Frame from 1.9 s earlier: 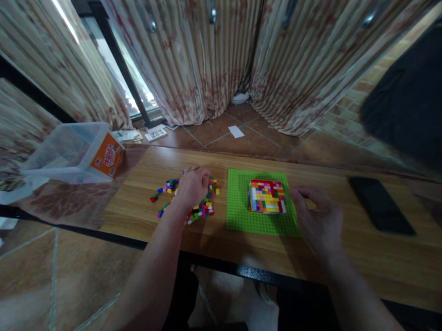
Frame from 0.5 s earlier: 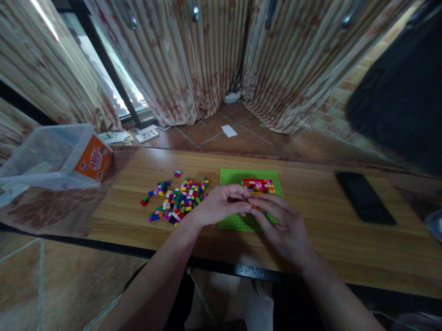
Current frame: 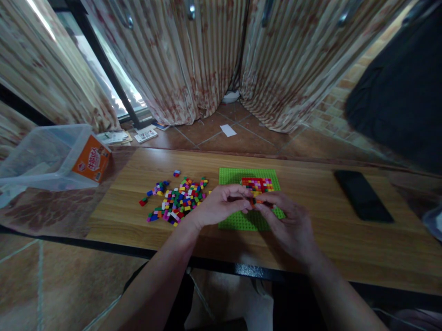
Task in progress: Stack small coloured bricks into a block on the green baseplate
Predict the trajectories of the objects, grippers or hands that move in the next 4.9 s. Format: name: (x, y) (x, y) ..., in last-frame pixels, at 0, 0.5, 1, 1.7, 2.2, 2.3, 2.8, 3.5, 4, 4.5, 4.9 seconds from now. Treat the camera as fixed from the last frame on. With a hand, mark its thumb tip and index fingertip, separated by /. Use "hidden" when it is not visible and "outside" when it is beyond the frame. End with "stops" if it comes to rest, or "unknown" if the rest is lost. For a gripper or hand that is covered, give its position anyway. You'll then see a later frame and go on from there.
small red brick: (257, 201) (283, 191) (273, 195) hidden hidden hidden hidden hidden hidden hidden hidden
small blue brick: hidden hidden hidden hidden hidden hidden hidden hidden (247, 200) (254, 205) (282, 191)
small orange brick: hidden hidden hidden hidden hidden hidden hidden hidden hidden (247, 204) (236, 190)
left hand: (253, 205)/(254, 200) (242, 194)/(244, 191) (240, 193)/(241, 190) (227, 185)/(230, 183) (194, 189)/(203, 187) (195, 190)/(204, 187) (192, 192)/(202, 190) (190, 191)/(195, 191) (243, 200)/(245, 197) (256, 209)/(251, 202) (243, 195)/(242, 191)
right hand: (258, 205)/(254, 202) (283, 193)/(279, 187) (274, 197)/(272, 198) (270, 194)/(274, 198) (276, 191)/(276, 198) (276, 190)/(276, 198) (276, 190)/(275, 198) (277, 189)/(276, 197) (262, 201)/(262, 196) (252, 208)/(252, 208) (279, 194)/(279, 186)

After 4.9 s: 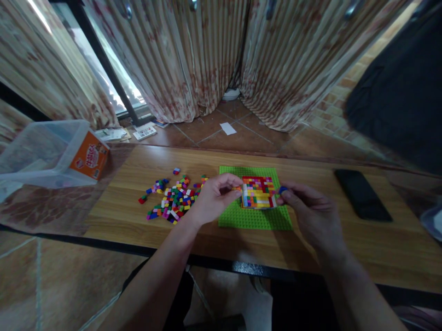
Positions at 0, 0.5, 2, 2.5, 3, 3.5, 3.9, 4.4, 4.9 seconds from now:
small blue brick: (282, 189) (276, 193) (274, 196) hidden hidden hidden hidden hidden hidden
small orange brick: (237, 188) (235, 186) (239, 190) (249, 193) (251, 196) (255, 199) hidden hidden hidden
left hand: (243, 193)/(243, 189) (239, 191)/(240, 187) (243, 193)/(244, 189) (248, 198)/(250, 191) (256, 202)/(255, 191) (256, 208)/(254, 201) (250, 198)/(252, 193) (248, 197)/(250, 200) (232, 191)/(237, 190)
right hand: (280, 193)/(279, 184) (272, 195)/(278, 196) (271, 191)/(276, 199) (259, 198)/(258, 193) (254, 199)/(251, 198) (256, 200)/(254, 200) (266, 196)/(265, 194) (248, 207)/(243, 198) (274, 193)/(268, 188)

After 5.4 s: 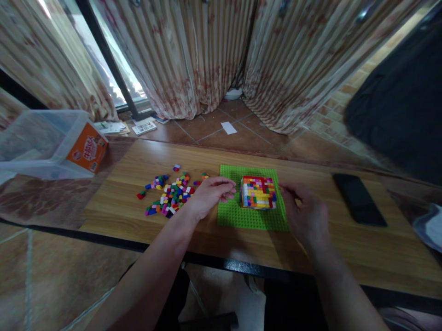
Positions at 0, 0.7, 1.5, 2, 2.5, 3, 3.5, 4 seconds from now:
left hand: (233, 187)/(236, 187) (233, 186)/(236, 187) (244, 197)/(244, 200) (247, 198)/(246, 201) (248, 198)/(246, 201) (246, 198)/(245, 201) (235, 174)/(244, 184) (241, 180)/(250, 185)
right hand: (282, 190)/(276, 188) (278, 192)/(274, 188) (249, 199)/(245, 196) (250, 197)/(247, 193) (251, 195)/(249, 196) (251, 194)/(248, 197) (251, 197)/(245, 192) (241, 199)/(237, 195)

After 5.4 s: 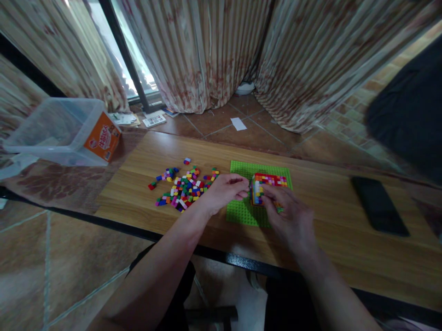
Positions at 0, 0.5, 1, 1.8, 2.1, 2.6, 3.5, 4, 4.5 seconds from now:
small yellow brick: hidden hidden hidden (246, 184) (250, 186) (235, 180) hidden hidden hidden
left hand: (250, 183)/(251, 186) (248, 178)/(250, 184) (247, 174)/(249, 182) (249, 165)/(263, 174) (255, 168)/(269, 174) (246, 165)/(252, 172) (249, 168)/(252, 174) stops
right hand: (266, 196)/(258, 188) (268, 191)/(269, 183) (263, 189)/(267, 181) (249, 196)/(250, 189) (253, 195)/(252, 191) (271, 195)/(273, 195) (267, 196)/(266, 193) (267, 190)/(268, 192) (266, 191)/(266, 195)

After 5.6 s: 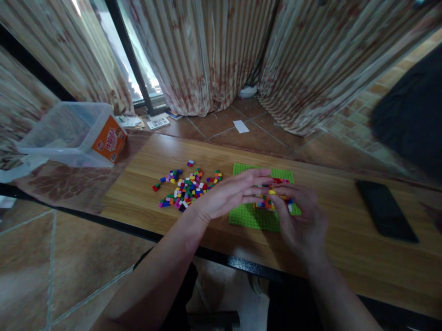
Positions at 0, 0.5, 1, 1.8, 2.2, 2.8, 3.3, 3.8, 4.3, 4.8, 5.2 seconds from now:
small magenta brick: hidden hidden hidden hidden hidden hidden hidden hidden (225, 192) (244, 186) (256, 186)
small pale pink brick: hidden hidden hidden hidden hidden hidden hidden hidden (229, 191) (251, 185) (258, 186)
small red brick: hidden hidden hidden hidden hidden hidden hidden hidden (233, 190) (254, 189) (261, 187)
left hand: (256, 174)/(273, 174) (241, 166)/(242, 170) (243, 169)/(244, 174) (242, 171)/(243, 175) (243, 172)/(243, 175) (219, 157)/(220, 162) (194, 153)/(196, 154) (204, 156)/(208, 160) (229, 177)/(230, 178) (251, 194)/(252, 189) (261, 192)/(258, 192)
right hand: (273, 197)/(271, 194) (275, 202)/(275, 202) (274, 201)/(272, 201) (281, 199)/(278, 195) (273, 193)/(277, 190) (272, 194)/(277, 190) (237, 215)/(234, 209) (210, 212)/(216, 204) (226, 198)/(230, 188) (251, 193)/(251, 190) (259, 191)/(255, 191)

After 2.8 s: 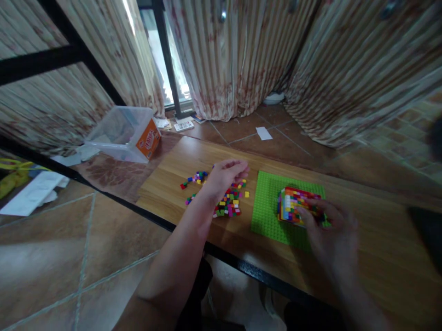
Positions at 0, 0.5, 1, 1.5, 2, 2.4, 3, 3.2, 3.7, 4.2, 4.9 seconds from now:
small magenta brick: hidden hidden hidden (250, 197) (271, 193) (285, 195) (274, 184) (272, 183) (272, 183) (273, 184) (288, 199)
small pale pink brick: hidden hidden hidden (254, 197) (279, 194) (287, 196) (275, 184) (273, 183) (273, 183) (274, 185) (298, 202)
small red brick: hidden hidden hidden (259, 197) (282, 198) (290, 197) (316, 200) (311, 207) (305, 211) (304, 212) hidden
left hand: (247, 163)/(247, 167) (221, 156)/(222, 158) (231, 160)/(233, 164) (256, 183)/(257, 185) (279, 203)/(279, 198) (291, 202)/(286, 202) (278, 188)/(273, 194) (275, 187)/(271, 192) (274, 187)/(270, 192) (275, 189)/(272, 193) (294, 206)/(299, 200)
right hand: (299, 206)/(305, 202) (261, 222)/(258, 215) (231, 215)/(237, 208) (251, 203)/(255, 194) (279, 201)/(278, 199) (288, 201)/(283, 201) (318, 203)/(312, 201) (314, 210)/(310, 208) (304, 209)/(304, 212) (304, 210)/(303, 213) (300, 206)/(294, 201)

